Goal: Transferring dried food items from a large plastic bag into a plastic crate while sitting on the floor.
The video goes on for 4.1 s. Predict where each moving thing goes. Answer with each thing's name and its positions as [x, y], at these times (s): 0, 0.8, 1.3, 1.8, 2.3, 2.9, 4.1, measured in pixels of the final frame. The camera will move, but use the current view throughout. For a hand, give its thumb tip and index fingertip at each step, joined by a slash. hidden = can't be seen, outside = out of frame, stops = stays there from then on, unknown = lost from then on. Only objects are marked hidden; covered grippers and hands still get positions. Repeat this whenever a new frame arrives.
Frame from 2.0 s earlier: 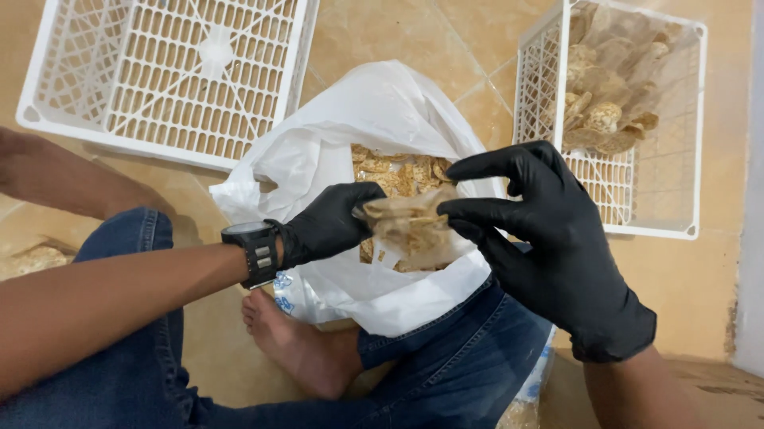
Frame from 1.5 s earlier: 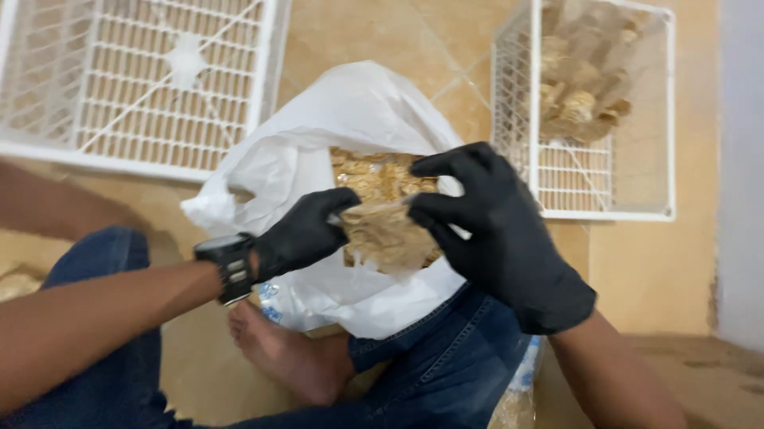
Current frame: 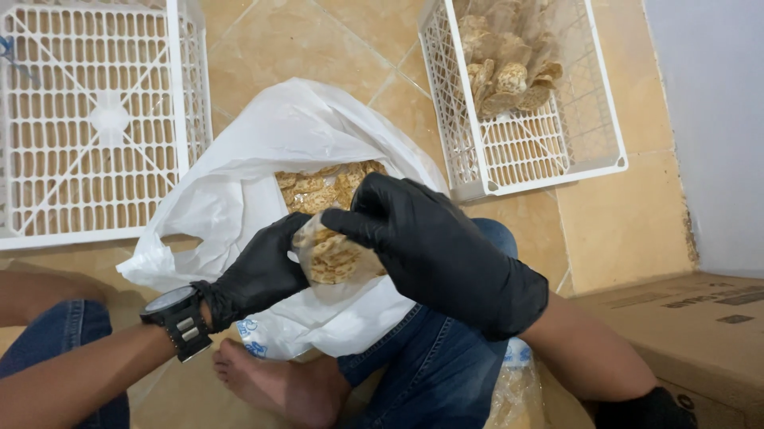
small clear pouch full of crackers: [332, 250] [340, 255] [347, 252] [333, 246] [325, 249] [313, 235] [344, 235]
left hand: [331, 268]/[326, 239] [351, 285]/[347, 235] [345, 278]/[340, 236] [340, 259]/[336, 234] [337, 256]/[334, 232] [332, 248]/[331, 218] [373, 238]/[372, 214]
right hand: [385, 231]/[322, 216] [376, 212]/[326, 192] [333, 275]/[319, 208] [344, 277]/[343, 250] [346, 255]/[315, 239] [338, 250]/[320, 225] [374, 290]/[440, 172]

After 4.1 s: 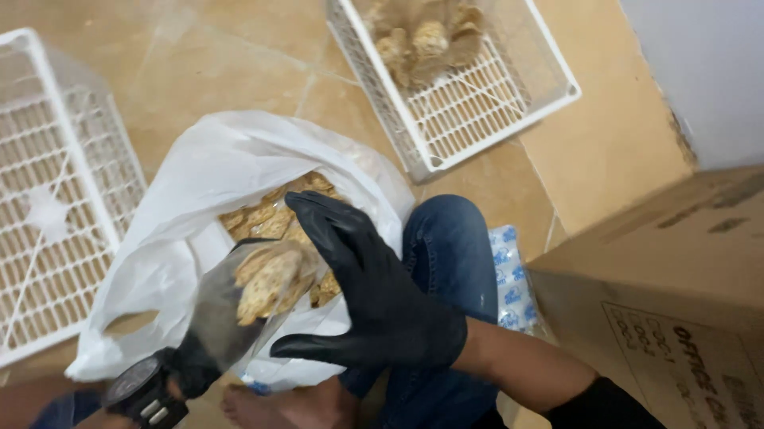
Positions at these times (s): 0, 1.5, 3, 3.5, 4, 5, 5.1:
large white plastic bag of crackers: [245, 244] [245, 244] [245, 244] [245, 244] [245, 244] [283, 253] [273, 252]
small clear pouch full of crackers: [270, 284] [433, 81] [424, 90] [419, 85] stops
left hand: [302, 278]/[297, 252] [416, 53]/[417, 58] [417, 42]/[412, 51] [407, 34]/[398, 51] [368, 35]/[343, 57] [290, 338]/[286, 303] [288, 338]/[281, 302]
right hand: [279, 354]/[298, 222] [426, 115]/[431, 81] [407, 109]/[425, 105] [407, 115]/[425, 105] [436, 114]/[456, 97] [332, 319]/[322, 275] [332, 325]/[316, 279]

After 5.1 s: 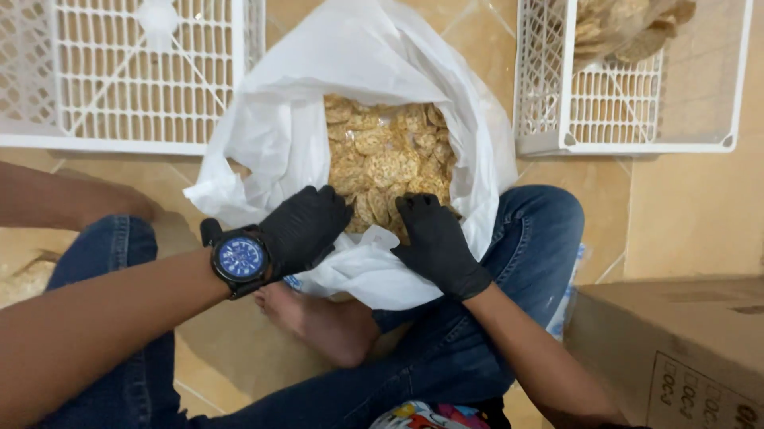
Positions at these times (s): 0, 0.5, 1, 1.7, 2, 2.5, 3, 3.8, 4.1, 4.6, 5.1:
large white plastic bag of crackers: [364, 155] [364, 163] [367, 151] [375, 139] [383, 128] stops
small clear plastic pouch: hidden hidden [367, 263] [376, 259] [387, 249] [442, 142] [426, 164] [431, 145] [418, 134] [438, 147] [444, 150]
left hand: [342, 242]/[352, 206] [382, 285]/[366, 272] [357, 252]/[369, 234] [379, 241]/[388, 221] [418, 195]/[393, 187] [467, 26]/[471, 117] [452, 148]/[458, 54] [403, 173]/[393, 159] [386, 118]/[387, 109] [428, 127]/[428, 131] [438, 127]/[439, 139]
right hand: [394, 248]/[397, 200] [412, 219]/[405, 191] [385, 287]/[384, 288] [388, 233]/[399, 218] [416, 290]/[416, 249] [520, 117]/[511, 128] [464, 135]/[463, 134] [478, 133]/[481, 127] [473, 149]/[531, 106] [470, 135]/[458, 150] [475, 126]/[463, 144]

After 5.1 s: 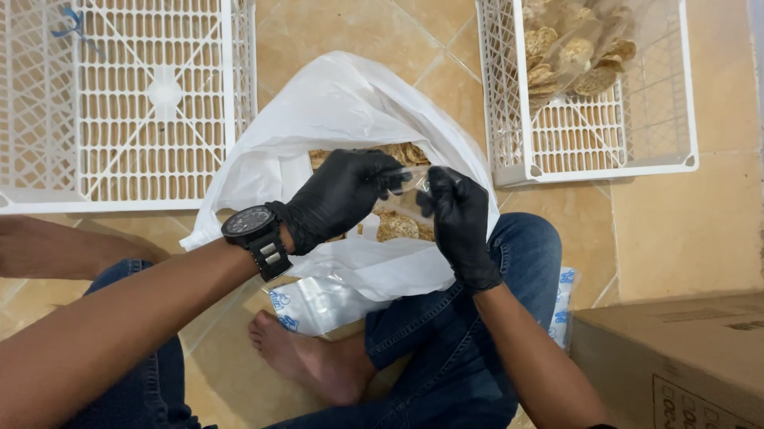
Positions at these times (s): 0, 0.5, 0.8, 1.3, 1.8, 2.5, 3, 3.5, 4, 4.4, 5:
large white plastic bag of crackers: [352, 181] [352, 181] [352, 181] [352, 181] [355, 191] [339, 221] stops
small clear plastic pouch: [408, 194] [409, 192] [407, 191] [401, 177] [386, 200] [377, 221] [373, 231] [372, 237] [375, 236] [378, 235] [383, 231]
pale speckled oval cracker: hidden hidden hidden hidden hidden hidden [402, 223] [384, 241] [403, 237] [400, 238] [442, 199]
left hand: [399, 176]/[401, 186] [408, 169]/[389, 200] [412, 211]/[397, 213] [386, 189]/[361, 187] [379, 196]/[375, 180] [366, 217]/[361, 202] [361, 224]/[355, 212] [358, 233]/[357, 229] [351, 233]/[355, 232] [351, 232]/[358, 234] [383, 231]/[366, 229]
right hand: [434, 172]/[426, 187] [433, 165]/[430, 169] [437, 172]/[441, 181] [462, 168]/[438, 178] [361, 330]/[361, 316] [368, 288]/[366, 274] [399, 237]/[407, 222] [408, 248]/[390, 238] [415, 245]/[414, 243] [410, 235]/[413, 238] [445, 211]/[455, 201]

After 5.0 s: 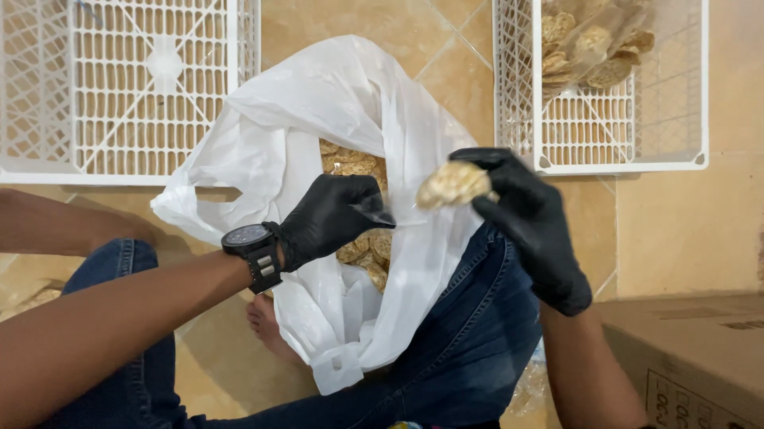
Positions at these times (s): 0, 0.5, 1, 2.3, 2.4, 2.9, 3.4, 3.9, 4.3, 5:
small clear plastic pouch: [388, 217] [398, 207] [394, 213] [396, 203] [397, 204] [393, 201] [399, 192] [392, 180] [373, 189] [360, 203]
pale speckled oval cracker: [454, 185] [431, 196] [465, 180] [481, 180] [470, 185] [419, 187] [408, 184] hidden hidden hidden
left hand: [388, 217]/[371, 214] [388, 200]/[390, 200] [394, 214]/[387, 194] [400, 197]/[387, 194] [399, 194]/[387, 194] [403, 211]/[385, 201] [391, 185]/[403, 177] [395, 176]/[402, 167] [377, 208]/[374, 178] [348, 206]/[370, 183]
right hand: [456, 197]/[467, 188] [443, 210]/[446, 200] [496, 171]/[490, 161] [498, 190]/[508, 179] [482, 195]/[495, 177] [435, 192]/[435, 179] [422, 201]/[413, 172] [424, 179]/[422, 181] [402, 187]/[403, 187] [355, 244]/[370, 243]

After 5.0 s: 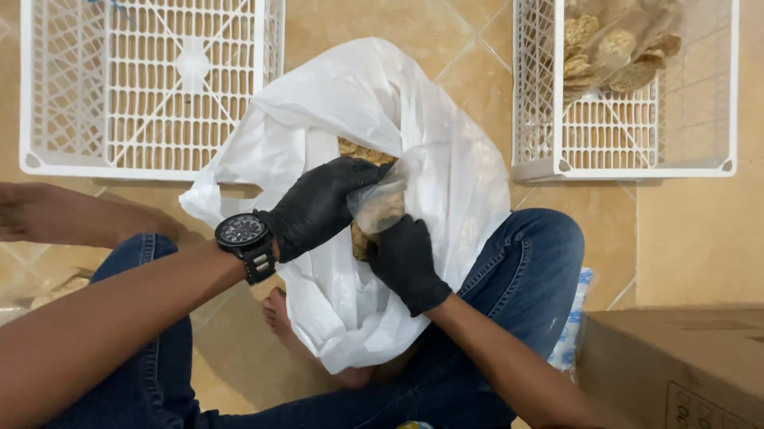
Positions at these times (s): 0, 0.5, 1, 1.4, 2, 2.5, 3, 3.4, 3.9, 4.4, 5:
small clear plastic pouch: [380, 200] [386, 206] [380, 178] [375, 188] [376, 201] [381, 175] [364, 187] [383, 178] [377, 193] [381, 180] [383, 225]
thin round cracker: hidden hidden [385, 216] [437, 189] [366, 204] [378, 164] [376, 182] hidden hidden hidden hidden
left hand: [368, 202]/[390, 180] [361, 201]/[384, 184] [364, 192]/[373, 191] [365, 187]/[369, 183] [371, 208]/[363, 209] [391, 187]/[358, 207] [395, 193]/[396, 194] [410, 219]/[401, 195] [412, 217]/[407, 169] [396, 205]/[397, 181] [386, 226]/[378, 198]
right hand: [371, 242]/[386, 242] [386, 235]/[394, 230] [380, 241]/[373, 221] [464, 196]/[459, 181] [379, 192]/[375, 183] [408, 206]/[400, 164] [385, 180]/[369, 172] [401, 165]/[392, 155] [380, 178]/[360, 185] [402, 194]/[405, 155] [374, 217]/[378, 193]

